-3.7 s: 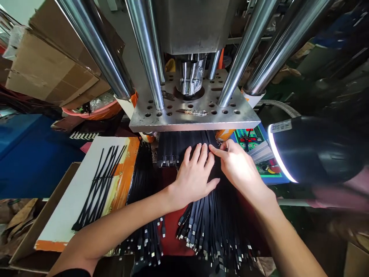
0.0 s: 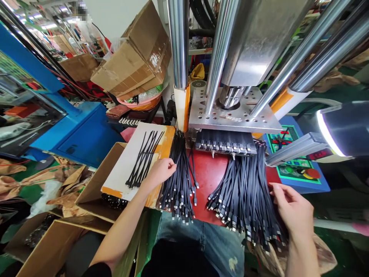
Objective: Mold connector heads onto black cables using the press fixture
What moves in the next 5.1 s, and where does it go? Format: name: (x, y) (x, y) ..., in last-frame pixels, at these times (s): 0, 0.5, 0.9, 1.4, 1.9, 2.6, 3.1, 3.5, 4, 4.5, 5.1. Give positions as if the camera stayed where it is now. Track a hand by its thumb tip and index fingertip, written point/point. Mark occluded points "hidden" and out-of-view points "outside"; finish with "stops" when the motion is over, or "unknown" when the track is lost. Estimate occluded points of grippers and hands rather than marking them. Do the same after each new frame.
left hand: (175, 164)/(173, 171) (173, 160)/(170, 167) (187, 151)/(182, 153) (185, 147)/(183, 156) (179, 158)/(176, 161) (184, 150)/(179, 160) (171, 167)/(168, 172) (171, 199)/(171, 186) (171, 204)/(174, 195) (170, 217)/(173, 195) (165, 211)/(171, 193)

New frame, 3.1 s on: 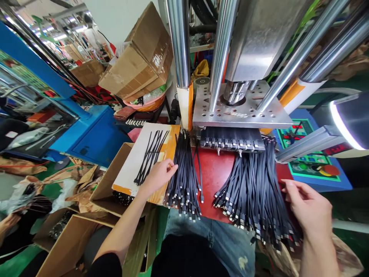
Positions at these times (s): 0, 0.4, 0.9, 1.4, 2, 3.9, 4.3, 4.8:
bunch of black cables joined by a molding runner: (231, 136) (231, 136) (231, 136) (231, 136) (231, 136) (222, 129) (237, 147) (228, 222)
left hand: (177, 165)/(174, 170) (178, 196)/(178, 184) (178, 202)/(180, 193) (177, 213)/(180, 192) (172, 208)/(177, 191) (179, 174)/(182, 164) (181, 187)/(187, 159) (236, 262)/outside

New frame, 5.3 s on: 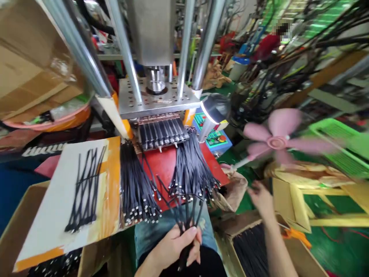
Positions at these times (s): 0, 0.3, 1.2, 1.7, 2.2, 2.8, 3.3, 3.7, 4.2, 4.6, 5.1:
bunch of black cables joined by a molding runner: (184, 223) (197, 243) (92, 187) (88, 185) stops
pair of flat black cables: hidden hidden hidden hidden (156, 198) (179, 215) (189, 213) (169, 198) (160, 184) (156, 179) (151, 174)
left hand: (196, 229)/(197, 245) (202, 270)/outside (70, 218)/(70, 210) (144, 229)/(152, 230) (168, 248)/(169, 237) (183, 213)/(190, 221) (187, 219)/(206, 236) (170, 197)/(172, 189) (163, 172)/(167, 177) (163, 167)/(164, 174) (153, 152)/(153, 158)
right hand: (256, 177)/(258, 183) (229, 221)/(205, 217) (103, 172)/(113, 169) (155, 219)/(158, 220) (166, 220)/(170, 228) (199, 215)/(200, 232) unknown

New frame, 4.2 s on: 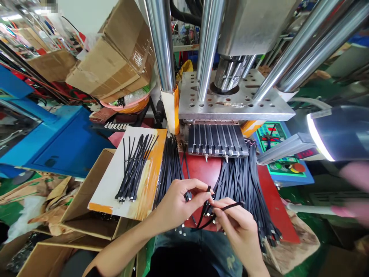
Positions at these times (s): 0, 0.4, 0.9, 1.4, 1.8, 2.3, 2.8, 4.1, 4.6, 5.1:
pair of flat black cables: (208, 212) (206, 206) (196, 189) (190, 135) (192, 132) (192, 133) (192, 133) (196, 136) stops
pair of flat black cables: hidden hidden hidden hidden hidden hidden hidden (189, 186) (200, 207) (219, 255)
left hand: (211, 194)/(214, 200) (218, 196)/(213, 198) (204, 165)/(202, 171) (188, 127)/(191, 124) (190, 153)/(198, 147) (194, 153)/(198, 148) (201, 165)/(200, 148) (170, 228)/(178, 220) (210, 206)/(213, 217) (226, 227)/(236, 249)
right hand: (214, 209)/(205, 206) (207, 202)/(204, 213) (192, 209)/(198, 225) (195, 131)/(207, 142) (195, 129)/(200, 136) (195, 130)/(195, 134) (207, 139)/(199, 136) (198, 207)/(193, 207) (231, 218)/(235, 225) outside/(223, 271)

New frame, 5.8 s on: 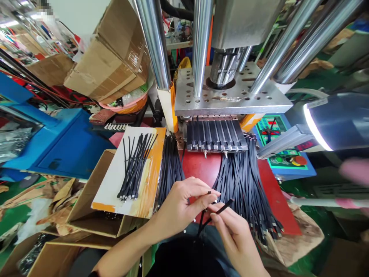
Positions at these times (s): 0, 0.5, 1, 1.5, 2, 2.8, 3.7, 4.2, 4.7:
pair of flat black cables: (208, 215) (204, 204) (210, 138) (210, 123) (207, 125) (207, 134) stops
pair of flat black cables: hidden hidden hidden hidden hidden hidden hidden (205, 206) (221, 226)
left hand: (219, 195)/(223, 202) (220, 198)/(224, 201) (200, 127)/(199, 134) (202, 155)/(207, 145) (209, 158)/(211, 143) (207, 119)/(207, 119) (175, 177)/(175, 188) (211, 221)/(212, 242) (217, 238)/(218, 238)
right hand: (211, 214)/(199, 207) (203, 206)/(205, 225) (212, 172)/(221, 184) (202, 128)/(214, 135) (212, 127)/(209, 127) (214, 109)/(205, 107) (246, 196)/(243, 202) (207, 241)/(215, 265) (218, 210)/(207, 214)

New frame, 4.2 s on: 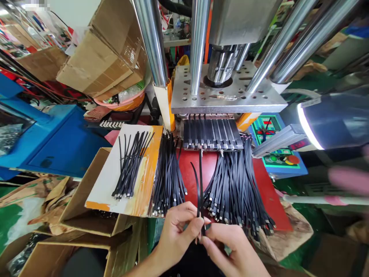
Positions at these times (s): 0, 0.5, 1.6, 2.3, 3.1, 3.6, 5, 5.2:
pair of flat black cables: (199, 204) (215, 224) (209, 201) (220, 144) (218, 133) (215, 131) stops
left hand: (205, 219)/(206, 240) (211, 236)/(212, 235) (226, 196)/(215, 197) (209, 124)/(206, 130) (219, 156)/(219, 142) (224, 154)/(220, 135) (192, 161)/(185, 166) (167, 174)/(164, 181)
right hand: (202, 239)/(209, 263) (212, 208)/(202, 212) (209, 196)/(205, 213) (219, 165)/(224, 176) (216, 128)/(218, 133) (228, 135)/(219, 131) (229, 152)/(230, 146) (231, 186)/(234, 193)

